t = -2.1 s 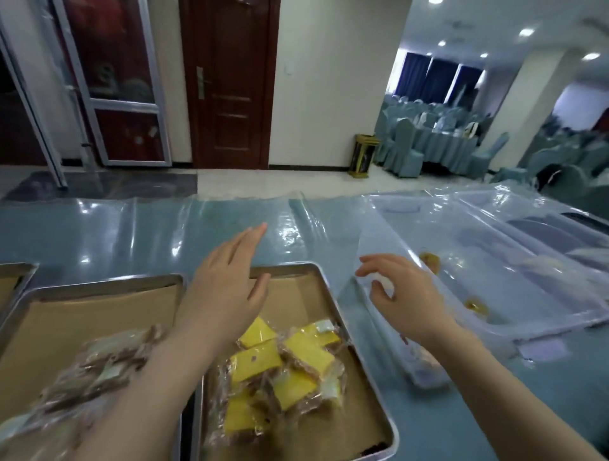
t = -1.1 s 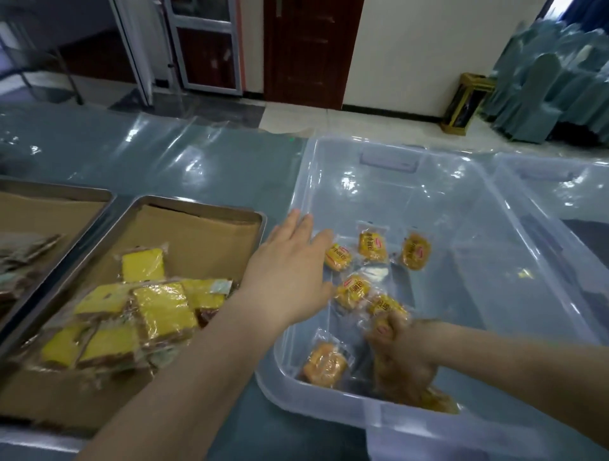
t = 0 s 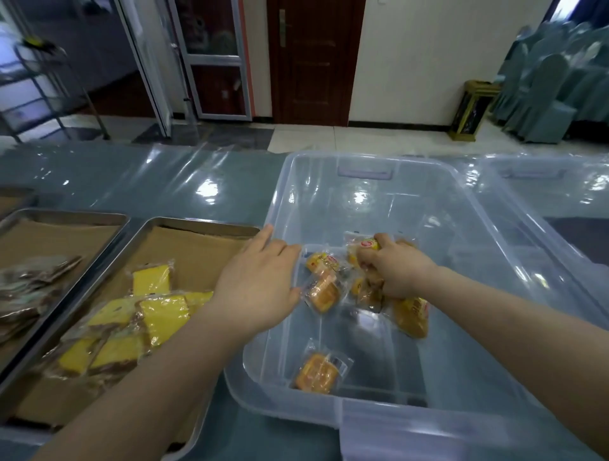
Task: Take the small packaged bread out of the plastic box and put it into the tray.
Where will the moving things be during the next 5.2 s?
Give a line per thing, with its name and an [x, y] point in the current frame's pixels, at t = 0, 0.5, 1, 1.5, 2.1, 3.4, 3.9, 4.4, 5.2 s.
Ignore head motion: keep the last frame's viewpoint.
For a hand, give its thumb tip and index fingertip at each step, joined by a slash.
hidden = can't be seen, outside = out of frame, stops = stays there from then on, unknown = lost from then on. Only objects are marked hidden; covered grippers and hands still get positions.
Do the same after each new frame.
bunch of small packaged breads: [392, 297] [400, 316] [401, 339] [397, 328] [392, 305] [154, 206] outside outside outside
pair of small packaged breads: [323, 280] [326, 285] [332, 277] [334, 286] [338, 261] outside outside outside outside
left hand: [305, 280]/[301, 238] [341, 272]/[340, 242] [346, 290]/[346, 253] [346, 294]/[335, 267] [340, 267]/[331, 249] [6, 223]/outside outside outside outside
right hand: [381, 278]/[364, 265] [383, 296]/[371, 281] [384, 334]/[366, 312] [376, 333]/[367, 306] [387, 299]/[374, 280] [126, 237]/[118, 200] outside outside outside

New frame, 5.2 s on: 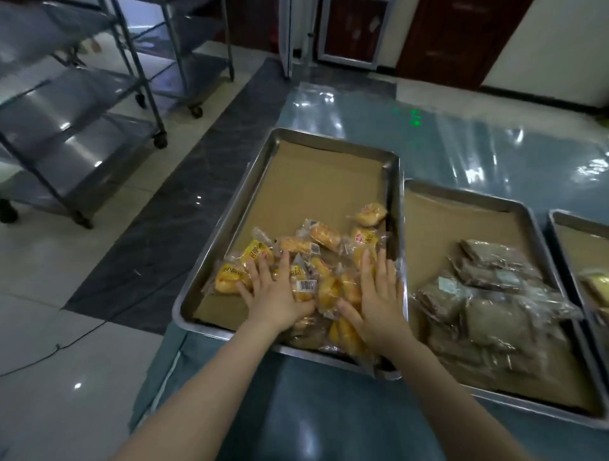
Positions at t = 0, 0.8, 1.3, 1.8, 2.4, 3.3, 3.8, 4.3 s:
bunch of small packaged breads: [350, 299] [346, 299] [363, 304] stops
pair of small packaged breads: [291, 285] [289, 304] [358, 353] hidden hidden hidden hidden hidden
left hand: [318, 301]/[284, 246] [306, 291]/[300, 239] [516, 378]/[529, 332] outside outside outside outside outside
right hand: [335, 296]/[369, 251] [336, 285]/[348, 245] [566, 394]/[554, 350] outside outside outside outside outside

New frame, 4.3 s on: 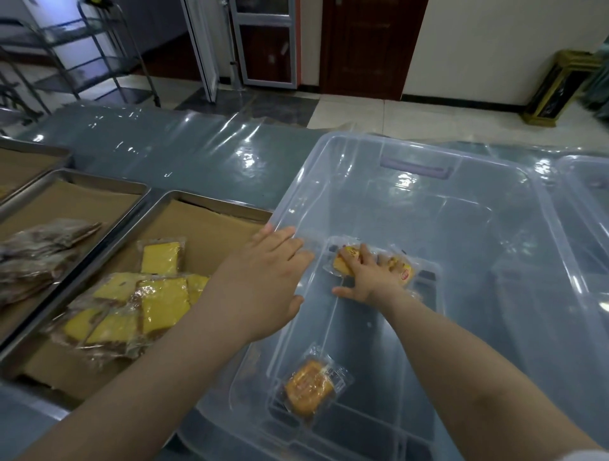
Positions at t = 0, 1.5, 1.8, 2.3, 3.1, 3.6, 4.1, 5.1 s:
pair of small yellow-label breads: [373, 265] [432, 321] [432, 319] [424, 252] outside outside outside outside
small packaged bread: [310, 386] [300, 422] [313, 377] [163, 365] outside outside outside outside
left hand: [312, 294]/[317, 248] [318, 408]/[363, 368] [326, 366]/[348, 336] [349, 249]/[382, 218] outside outside outside outside
right hand: [334, 285]/[342, 248] [402, 294]/[399, 285] [401, 292]/[400, 284] [405, 231]/[401, 203] outside outside outside outside

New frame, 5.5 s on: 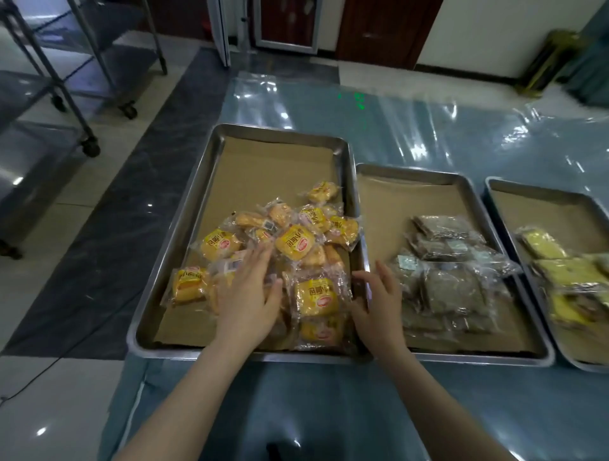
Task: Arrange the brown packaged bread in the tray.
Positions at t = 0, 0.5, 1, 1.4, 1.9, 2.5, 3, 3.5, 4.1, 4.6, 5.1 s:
brown packaged bread: [423, 320] [423, 320] [424, 311] [419, 290] [408, 291] [399, 309] [419, 312] [409, 315] [416, 321] [419, 326] [419, 326]
brown packaged bread: [471, 321] [471, 321] [474, 305] [458, 278] [464, 280] [488, 299] [490, 304] [486, 311] [481, 326] stops
brown packaged bread: [453, 289] [453, 289] [445, 266] [423, 233] [426, 233] [426, 233] [426, 233] [426, 233] [426, 233] [424, 234] [446, 265]
brown packaged bread: [405, 273] [405, 273] [397, 258] [391, 235] stops
left hand: [282, 275]/[272, 236] [389, 290]/[396, 255] [445, 304]/[432, 254] [444, 280]/[421, 233] [435, 322]/[429, 274] [410, 320]/[406, 288] [428, 312]/[408, 290] [445, 319]/[430, 285] [447, 334]/[436, 291] [434, 283]/[420, 245] [400, 274]/[396, 249]
right hand: [354, 300]/[350, 276] [453, 302]/[456, 276] [451, 277]/[451, 248] [434, 241]/[432, 217] [455, 301]/[446, 269] [483, 321]/[468, 297] [479, 315]/[468, 289] [461, 321]/[459, 281] [476, 334]/[461, 305] [442, 252]/[433, 228] [457, 281]/[442, 260]

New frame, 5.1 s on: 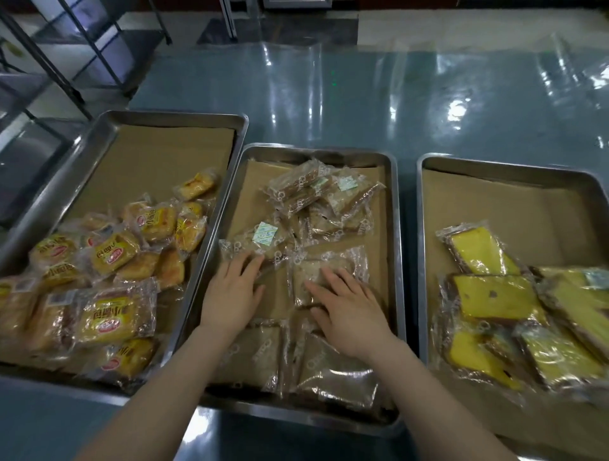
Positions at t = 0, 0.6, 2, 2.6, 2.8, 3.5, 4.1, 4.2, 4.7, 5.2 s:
brown packaged bread: [335, 371] [335, 371] [335, 371] [329, 361] [330, 360] [348, 375] stops
brown packaged bread: [328, 278] [344, 287] [341, 293] [338, 293] [340, 291] [336, 299] stops
brown packaged bread: [255, 244] [262, 268] [259, 288] [261, 286] [260, 285] [262, 293] stops
brown packaged bread: [295, 181] [295, 181] [295, 181] [295, 181] [295, 181] [295, 181] [286, 177] [284, 179] [274, 174] [275, 173]
brown packaged bread: [349, 191] [349, 191] [349, 191] [349, 191] [349, 191] [349, 191] [328, 190] [329, 196] [319, 213] [344, 142]
left hand: [257, 289]/[257, 257] [225, 246]/[236, 247] [282, 326]/[288, 282] [280, 350]/[265, 292] [281, 349]/[265, 291] [277, 244]/[264, 203] [302, 195]/[304, 167] [302, 197]/[305, 172] [256, 200]/[283, 172] [280, 194]/[285, 163]
right hand: [312, 304]/[305, 274] [313, 323]/[321, 281] [306, 331]/[318, 287] [300, 363]/[311, 305] [299, 363]/[312, 305] [316, 243]/[322, 214] [306, 196]/[326, 163] [306, 203]/[332, 169] [310, 218]/[340, 198] [348, 164]/[352, 128]

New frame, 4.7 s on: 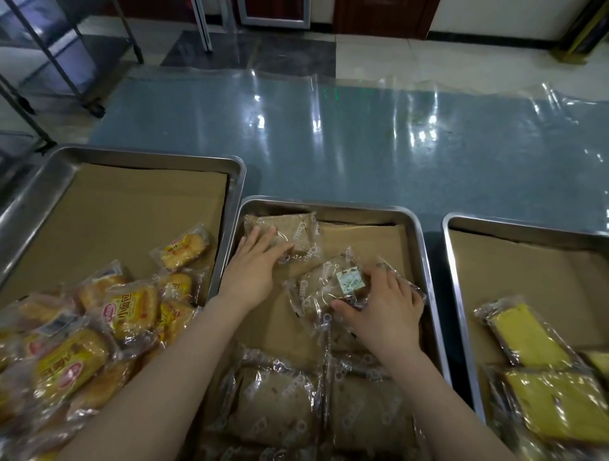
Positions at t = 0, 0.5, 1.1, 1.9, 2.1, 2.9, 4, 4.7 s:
brown packaged bread: [338, 285] [375, 211] [371, 241] stops
brown packaged bread: [342, 312] [342, 312] [342, 312] [309, 325] [275, 316] [273, 310] [285, 294] [287, 301]
brown packaged bread: [354, 337] [354, 337] [354, 337] [374, 315] [358, 306] [362, 309] [364, 312] [367, 308]
left hand: [259, 267]/[292, 232] [289, 261]/[295, 223] [296, 272]/[292, 230] [302, 313]/[295, 319] [255, 312]/[254, 286] [308, 330]/[292, 282] [324, 281]/[312, 238] [304, 309]/[293, 266]
right hand: [332, 298]/[363, 269] [382, 240]/[393, 203] [330, 269]/[354, 232] [373, 326]/[380, 296] [376, 308]/[372, 311] [358, 320]/[348, 283] [323, 273]/[337, 232] [338, 313]/[358, 272]

